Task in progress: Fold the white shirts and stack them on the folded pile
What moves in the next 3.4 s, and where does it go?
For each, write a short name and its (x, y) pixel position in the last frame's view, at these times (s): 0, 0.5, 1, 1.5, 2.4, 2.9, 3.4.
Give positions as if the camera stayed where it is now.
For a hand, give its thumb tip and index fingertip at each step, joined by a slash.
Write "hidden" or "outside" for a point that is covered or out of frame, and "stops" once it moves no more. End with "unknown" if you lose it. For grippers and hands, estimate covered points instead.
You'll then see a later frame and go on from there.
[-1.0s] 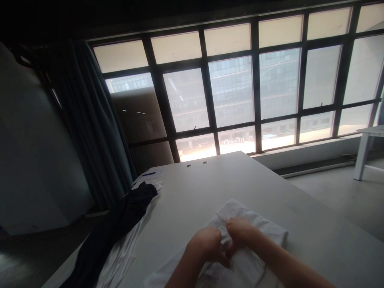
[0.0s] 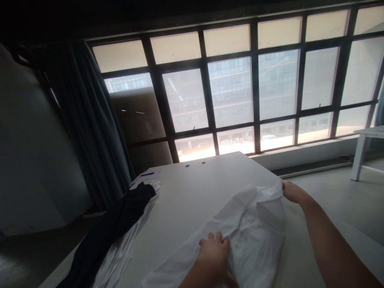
white shirt: (237, 240) (237, 242) (231, 242) (230, 239) (236, 238) (235, 239) (223, 239)
left hand: (240, 285)/(231, 246) (207, 243)/(209, 221) (181, 220)/(187, 220) (171, 209)/(172, 205) (234, 251)/(227, 235) (219, 224)/(222, 216) (189, 211)/(184, 205)
right hand: (272, 184)/(274, 188) (241, 214)/(237, 203) (243, 192)/(246, 194) (245, 190)/(244, 184) (244, 218)/(245, 212) (239, 206)/(243, 206) (251, 209)/(256, 207)

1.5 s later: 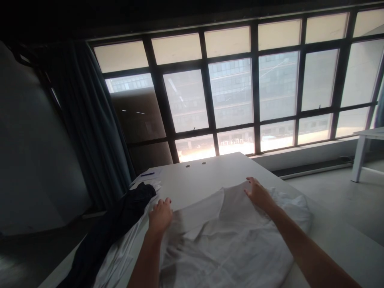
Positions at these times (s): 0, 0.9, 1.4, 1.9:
left hand: (172, 209)/(173, 205) (235, 251)/(228, 236) (220, 224)/(223, 216) (190, 211)/(185, 205)
right hand: (246, 190)/(245, 185) (245, 219)/(246, 212) (239, 207)/(244, 207) (252, 209)/(257, 208)

